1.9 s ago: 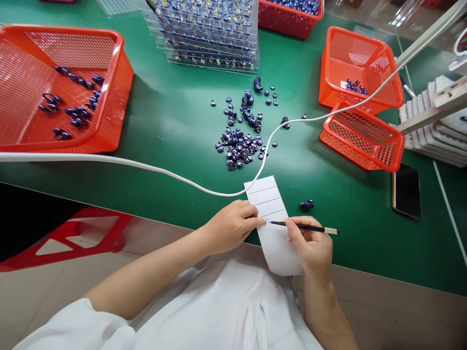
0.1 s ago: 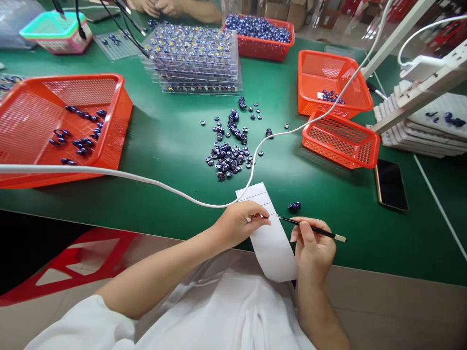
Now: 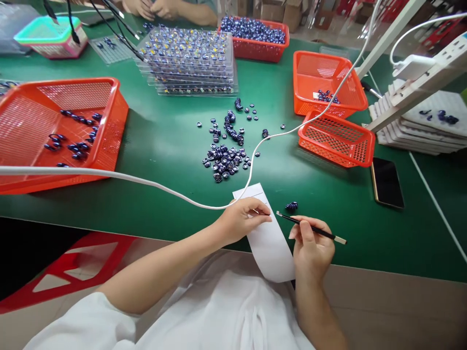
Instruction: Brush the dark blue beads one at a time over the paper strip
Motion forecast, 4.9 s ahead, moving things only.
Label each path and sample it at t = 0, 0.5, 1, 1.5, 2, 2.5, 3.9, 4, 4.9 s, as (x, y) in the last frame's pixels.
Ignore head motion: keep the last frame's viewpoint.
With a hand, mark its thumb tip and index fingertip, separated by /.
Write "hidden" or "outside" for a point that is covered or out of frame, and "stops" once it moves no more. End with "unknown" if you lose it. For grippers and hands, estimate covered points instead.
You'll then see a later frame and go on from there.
black tweezers with pale end: (312, 228) (309, 228) (308, 232) (308, 235) (310, 235) (305, 233) (301, 239) (302, 238) (304, 235)
dark blue bead: (257, 213) (270, 215) (270, 213) (271, 213) (267, 213) stops
left hand: (271, 219)/(269, 217) (273, 222)/(271, 211) (273, 219)/(270, 211) (275, 220)/(273, 210) (268, 219)/(273, 211) (266, 218)/(273, 212) (262, 214)/(270, 212) stops
right hand: (304, 220)/(303, 222) (294, 220)/(291, 220) (292, 223)/(290, 221) (291, 226)/(290, 224) (294, 225)/(294, 223) (288, 224)/(288, 221) (285, 231)/(287, 226) (285, 231)/(287, 226) (288, 228)/(289, 223)

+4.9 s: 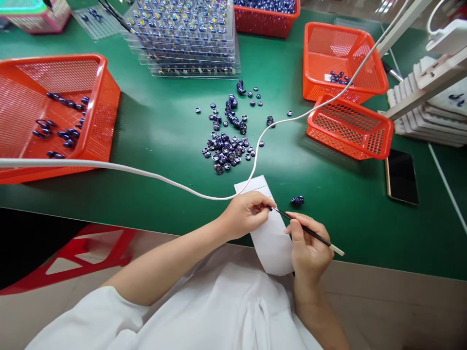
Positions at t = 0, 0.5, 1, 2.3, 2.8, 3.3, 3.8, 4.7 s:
black tweezers with pale end: (311, 232) (312, 228) (315, 226) (316, 224) (315, 225) (316, 225) (314, 235) (308, 238)
right hand: (294, 224)/(295, 219) (295, 220)/(295, 215) (302, 219)/(302, 212) (308, 217)/(306, 212) (304, 217)/(304, 212) (308, 217)/(306, 212) (296, 228)/(299, 223) (290, 229)/(292, 224)

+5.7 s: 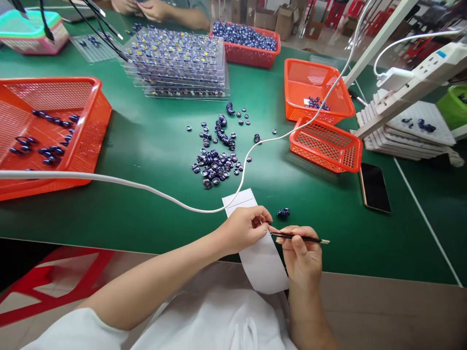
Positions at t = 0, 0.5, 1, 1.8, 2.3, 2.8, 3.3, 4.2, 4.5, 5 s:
black tweezers with pale end: (301, 238) (298, 236) (301, 239) (297, 240) (295, 239) (290, 243) (287, 247) (292, 242) (292, 242) (311, 241)
left hand: (266, 227)/(270, 225) (268, 230)/(274, 225) (258, 225)/(263, 217) (257, 224)/(265, 217) (257, 224)/(266, 218) (257, 224)/(264, 218) (256, 222)/(264, 217) (256, 224)/(264, 220) (256, 224)/(264, 219) (229, 186)/(229, 165)
right hand: (297, 239)/(297, 235) (296, 235)/(296, 233) (287, 232)/(290, 231) (280, 231)/(282, 228) (279, 231)/(281, 228) (274, 237)/(274, 233) (276, 242)/(271, 240) (276, 235)/(276, 228) (277, 235)/(277, 227) (301, 232)/(302, 229)

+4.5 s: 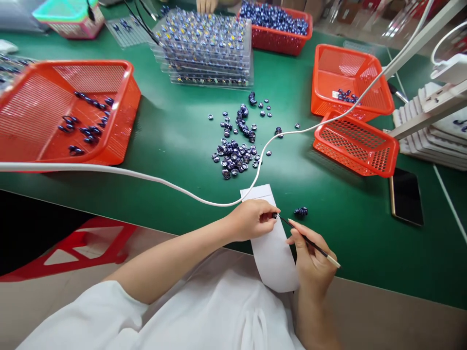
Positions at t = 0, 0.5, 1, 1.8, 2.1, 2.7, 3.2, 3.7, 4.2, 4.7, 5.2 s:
black tweezers with pale end: (310, 242) (331, 244) (342, 247) (313, 238) (294, 226) (295, 226) (293, 224) (312, 233) (322, 237) (319, 239) (313, 238)
dark blue bead: hidden hidden (300, 210) (249, 222) (244, 222) (245, 223) (245, 223) (250, 224) (271, 218) stops
left hand: (273, 220)/(281, 216) (248, 178)/(250, 157) (296, 212)/(295, 211) (253, 223)/(258, 219) (248, 227)/(255, 227) (247, 228)/(256, 227) (247, 228)/(255, 227) (253, 227)/(256, 221) (279, 225)/(276, 219) (283, 228)/(276, 221) (281, 228)/(275, 222)
right hand: (294, 233)/(295, 225) (322, 234)/(322, 231) (336, 238)/(335, 238) (297, 230)/(295, 224) (280, 222)/(280, 222) (281, 223)/(283, 223) (279, 221)/(281, 223) (298, 226)/(299, 226) (312, 229)/(313, 230) (307, 230)/(308, 231) (308, 236)/(307, 233)

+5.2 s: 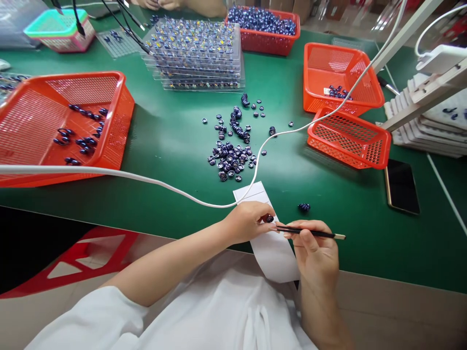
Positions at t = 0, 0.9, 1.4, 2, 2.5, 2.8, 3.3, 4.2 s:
right hand: (304, 231)/(304, 228) (304, 226)/(304, 224) (299, 226)/(299, 224) (298, 227)/(298, 224) (297, 227)/(297, 224) (294, 233)/(295, 228) (294, 230)/(295, 226) (295, 226)/(294, 223)

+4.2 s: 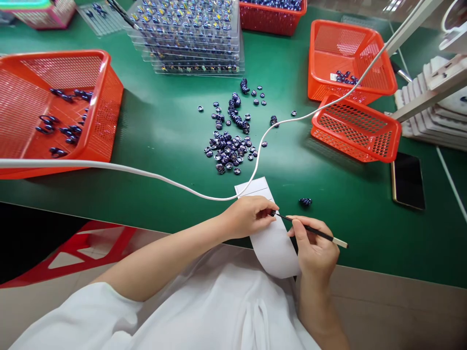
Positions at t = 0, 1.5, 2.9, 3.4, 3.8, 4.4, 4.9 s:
black tweezers with pale end: (313, 230) (350, 238) (295, 221) (293, 221) (293, 220) (322, 226) (323, 227)
dark blue bead: hidden (297, 200) (242, 221) (243, 222) (242, 220) (261, 200) (267, 200)
left hand: (273, 218)/(279, 212) (293, 201)/(298, 199) (243, 224)/(256, 223) (242, 225)/(255, 223) (241, 224)/(255, 223) (269, 205)/(272, 206) (271, 205)/(277, 203)
right hand: (296, 222)/(295, 219) (344, 228)/(342, 229) (278, 216)/(281, 216) (278, 215)/(280, 217) (278, 215)/(281, 217) (315, 218)/(315, 221) (315, 218)/(315, 222)

